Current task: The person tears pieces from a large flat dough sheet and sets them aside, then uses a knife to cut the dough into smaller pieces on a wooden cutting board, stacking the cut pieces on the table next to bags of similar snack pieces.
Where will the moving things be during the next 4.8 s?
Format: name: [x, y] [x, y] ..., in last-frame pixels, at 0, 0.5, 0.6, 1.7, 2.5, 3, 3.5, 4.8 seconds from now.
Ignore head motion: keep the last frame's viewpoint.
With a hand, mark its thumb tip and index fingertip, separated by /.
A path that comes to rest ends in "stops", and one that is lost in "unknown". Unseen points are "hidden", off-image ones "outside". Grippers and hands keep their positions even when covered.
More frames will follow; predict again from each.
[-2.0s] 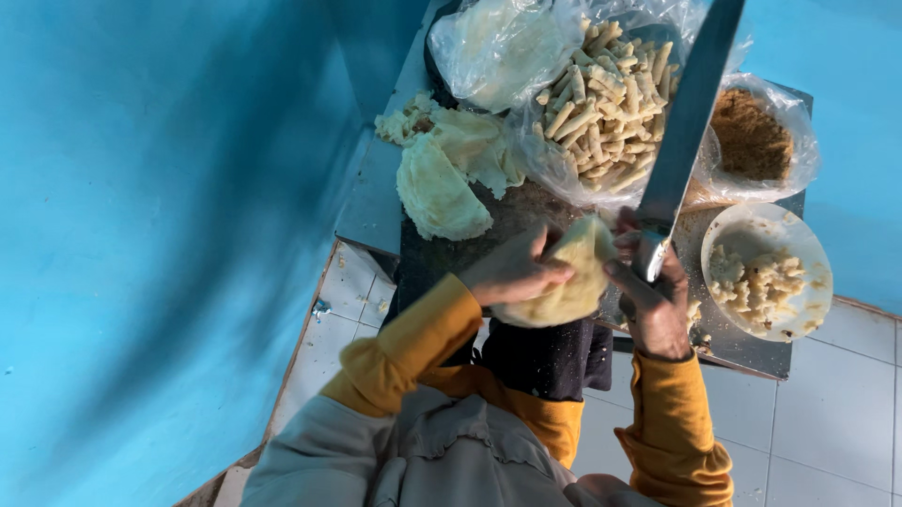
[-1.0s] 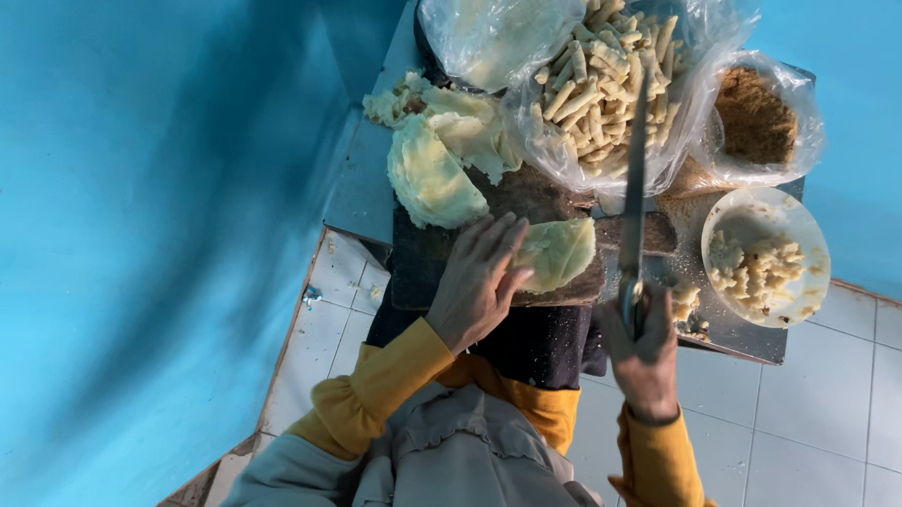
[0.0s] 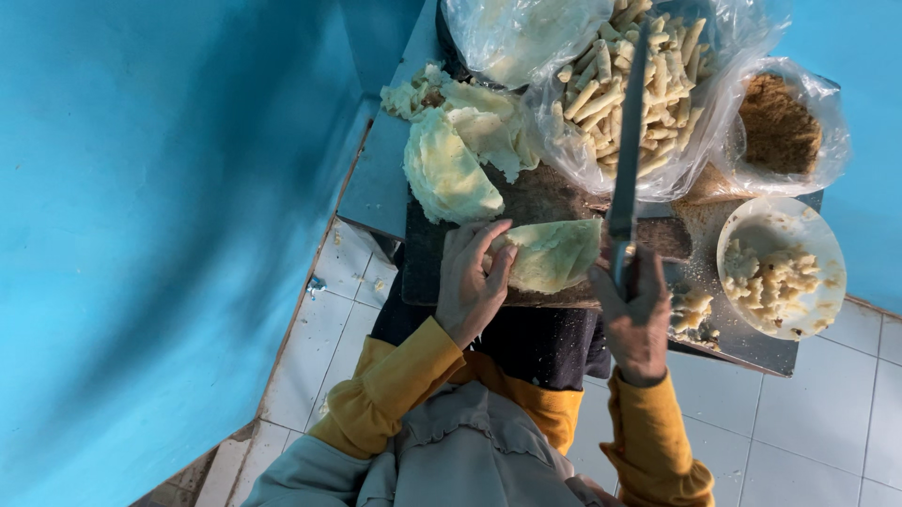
large kitchen knife: [629, 162] [566, 256] [565, 257] [558, 269] [552, 251] [552, 258] [560, 328] [571, 322]
wedge of layered dough sheets: [521, 256] [521, 255] [520, 255] [518, 254] [519, 247] [516, 249] [515, 251] [508, 106]
left hand: [513, 247]/[505, 219] [543, 278]/[538, 229] [542, 279]/[538, 229] [550, 266]/[539, 230] [547, 267]/[539, 232] [545, 263]/[539, 233] [549, 261]/[536, 225] [536, 71]/[499, 67]
right hand: [595, 269]/[612, 250] [576, 365]/[593, 319] [575, 367]/[593, 317] [562, 376]/[579, 318] [559, 347]/[575, 293] [558, 356]/[573, 305] [558, 407]/[581, 351] [582, 412]/[600, 360]

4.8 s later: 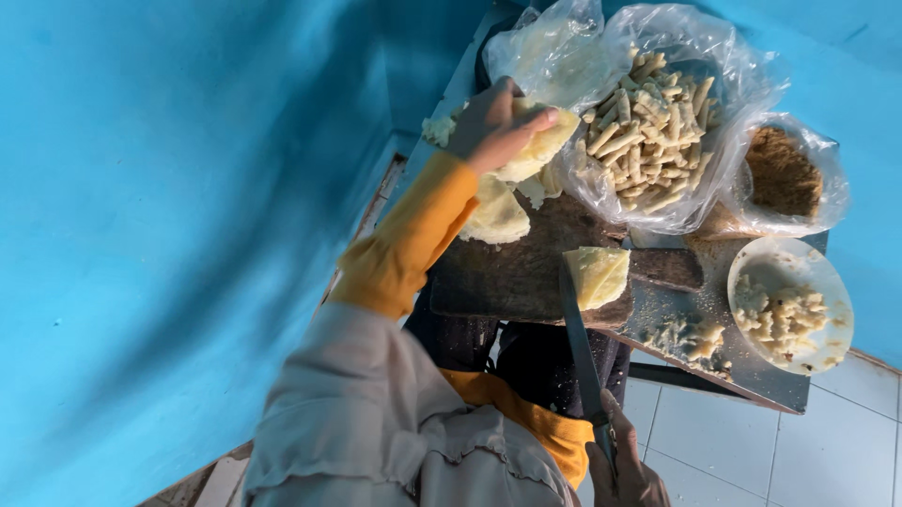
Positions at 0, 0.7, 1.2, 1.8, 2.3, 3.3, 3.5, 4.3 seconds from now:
large kitchen knife: [582, 352] [683, 368] [676, 343] [671, 350] [659, 344] [564, 298] [560, 300] [559, 308]
wedge of layered dough sheets: [598, 275] [601, 282] [517, 122] [489, 120] stops
wedge of layered dough sheets: [469, 176] [469, 176] [469, 176] [469, 176] [475, 176] [521, 268] stops
wedge of layered dough sheets: [495, 215] [495, 215] [495, 215] [495, 215] [488, 217] [577, 262] stops
left hand: [559, 115]/[525, 110] [612, 291]/[569, 250] [523, 120]/[494, 103] [480, 103]/[449, 112] [496, 186]/[470, 155] [538, 278]/[540, 237] [536, 279]/[540, 237] [551, 276]/[539, 247]
right hand: [592, 444]/[611, 392] [656, 475]/[705, 436] [656, 452]/[697, 412] [651, 440]/[690, 399] [641, 446]/[678, 399] [573, 410]/[591, 345] [574, 414]/[589, 346] [567, 421]/[585, 357]

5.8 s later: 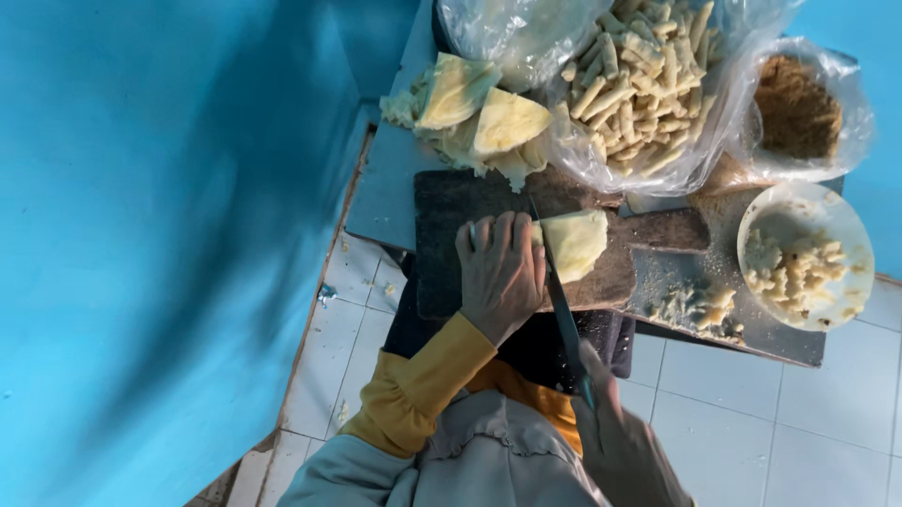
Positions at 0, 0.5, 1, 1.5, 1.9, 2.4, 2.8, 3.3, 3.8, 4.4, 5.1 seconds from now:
large kitchen knife: [558, 299] [558, 310] [553, 284] [572, 350] [567, 311] [623, 322] [674, 280] [631, 237] [649, 241] [900, 140] outside
wedge of layered dough sheets: [507, 246] [508, 245] [508, 245] [520, 249] [438, 191] [416, 135] [404, 142] stops
wedge of layered dough sheets: [575, 241] [575, 241] [575, 241] [575, 241] [575, 241] [575, 241] [591, 246] [395, 194] [399, 201] [398, 194] [389, 196]
left hand: [540, 247]/[525, 217] [547, 253]/[530, 221] [546, 246]/[527, 214] [551, 257]/[515, 208] [465, 180]/[432, 159] [461, 125]/[441, 124] [607, 258]/[569, 222] [390, 169]/[360, 161] [412, 185]/[378, 147] [387, 178]/[372, 156] [351, 200]/[350, 181]
right hand: [571, 396]/[585, 339] [569, 397]/[586, 342] [561, 368]/[576, 319] [589, 423]/[602, 366] [587, 394]/[598, 341] [629, 415]/[659, 363] [642, 391]/[667, 350] [552, 315]/[563, 308] [594, 323]/[599, 315] [836, 236]/[857, 215] outside

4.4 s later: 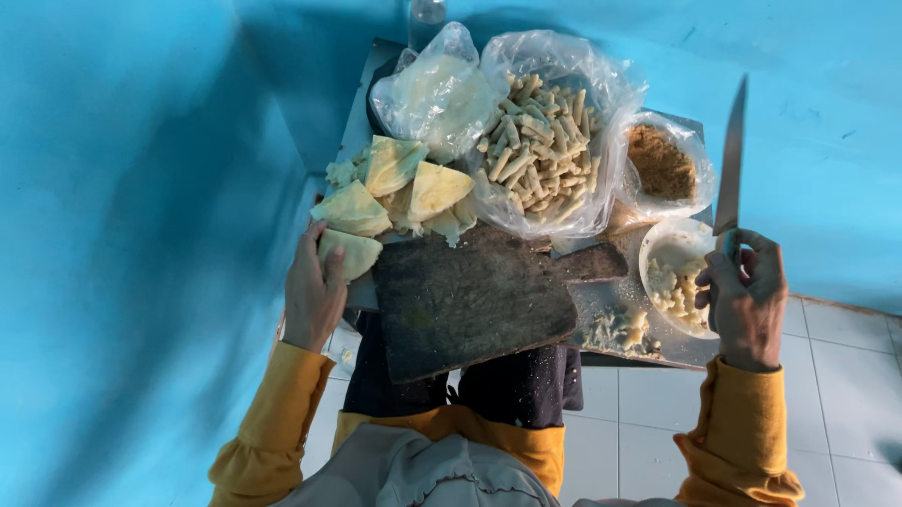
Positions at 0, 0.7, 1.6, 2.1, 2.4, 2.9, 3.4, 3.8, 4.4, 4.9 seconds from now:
large kitchen knife: [730, 180] [695, 81] [722, 170] stops
round stack of dough sheets: [438, 104] [438, 104] [449, 109] [466, 43] [522, 105] [500, 286] [519, 277] [512, 282] [598, 300] [528, 289]
clear plastic bag: [434, 96] [434, 96] [449, 98] [466, 37] [517, 90] [493, 265] [538, 262] [544, 267] [599, 309] [523, 304]
left hand: [338, 242]/[322, 223] [304, 264]/[302, 247] [448, 110]/[398, 70] outside [459, 15]/[460, 54] [461, 216]/[474, 230] [475, 247]/[477, 251] [481, 247]/[484, 254] [538, 326]/[514, 296] [476, 247]/[485, 239]
right hand: [714, 256]/[726, 238] [739, 118]/[735, 82] [680, 132]/[666, 105] [624, 68]/[631, 16] [566, 59]/[568, 60] [501, 295]/[502, 255] [614, 232]/[603, 218] [657, 242]/[657, 246] [645, 314]/[636, 296] [599, 296]/[562, 273]

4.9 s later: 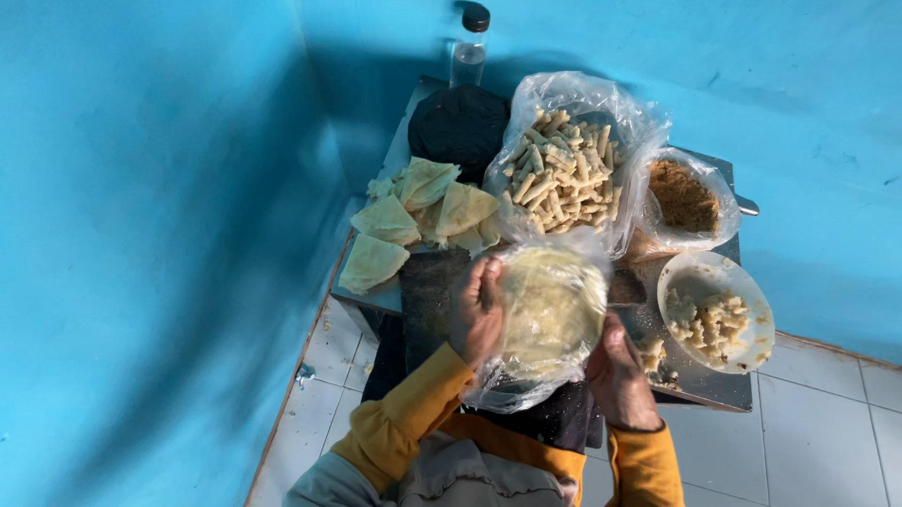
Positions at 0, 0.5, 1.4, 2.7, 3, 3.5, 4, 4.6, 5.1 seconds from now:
round stack of dough sheets: [545, 310] [530, 303] [581, 355] [577, 437] [550, 443] [603, 417] [544, 324] [525, 313] [569, 345]
clear plastic bag: [540, 324] [531, 339] [585, 343] outside [577, 75] [590, 72] [571, 85] stops
left hand: [500, 269]/[509, 261] [497, 274]/[486, 260] [552, 299]/[557, 323] outside [633, 100]/[588, 85] [615, 103]/[599, 93] [499, 310]/[509, 316] [461, 301]/[511, 289] [520, 354]/[526, 360]
right hand: [617, 322]/[582, 298] [608, 302]/[611, 303] [584, 365]/[586, 339] [630, 433]/[629, 409] [639, 433]/[637, 409] [649, 415]/[651, 383] [587, 312]/[583, 287] [544, 386]/[545, 343] [621, 336]/[632, 314]

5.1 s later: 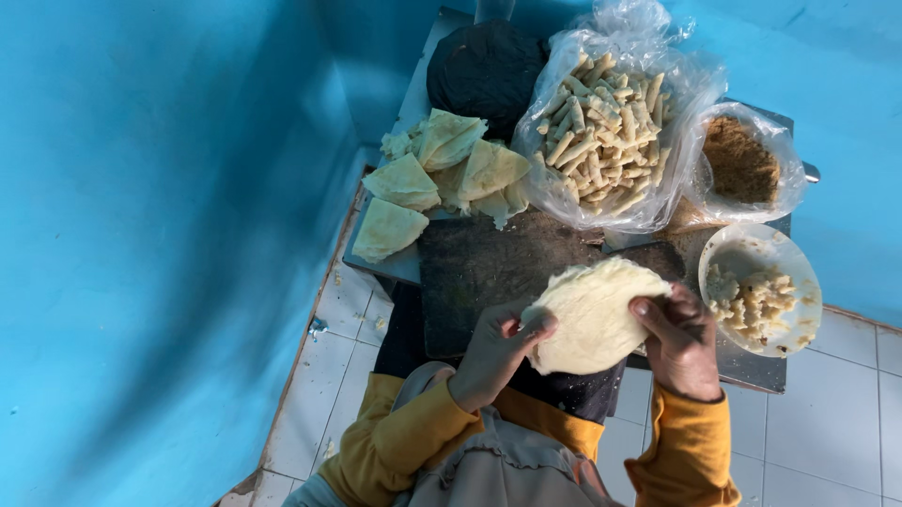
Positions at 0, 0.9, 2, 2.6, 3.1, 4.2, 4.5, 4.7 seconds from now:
round stack of dough sheets: [592, 317] [553, 293] [529, 302] [545, 325] [548, 342] [349, 309] [327, 313] [380, 313]
single thin dough sheet: hidden hidden hidden [576, 318] [576, 332] [618, 315] [520, 276] [528, 272]
left hand: [539, 326]/[546, 331] [548, 317]/[560, 313] [533, 319]/[537, 308] [542, 332]/[544, 325] [542, 333]/[546, 323] [307, 333]/[312, 302] [277, 333]/[284, 301] [341, 320]/[351, 300]
right hand: [647, 310]/[662, 288] [577, 324]/[578, 315] [571, 316]/[572, 309] [583, 321]/[592, 315] [585, 314]/[591, 314] [638, 303]/[638, 282] [551, 270]/[561, 240] [565, 277]/[580, 248]

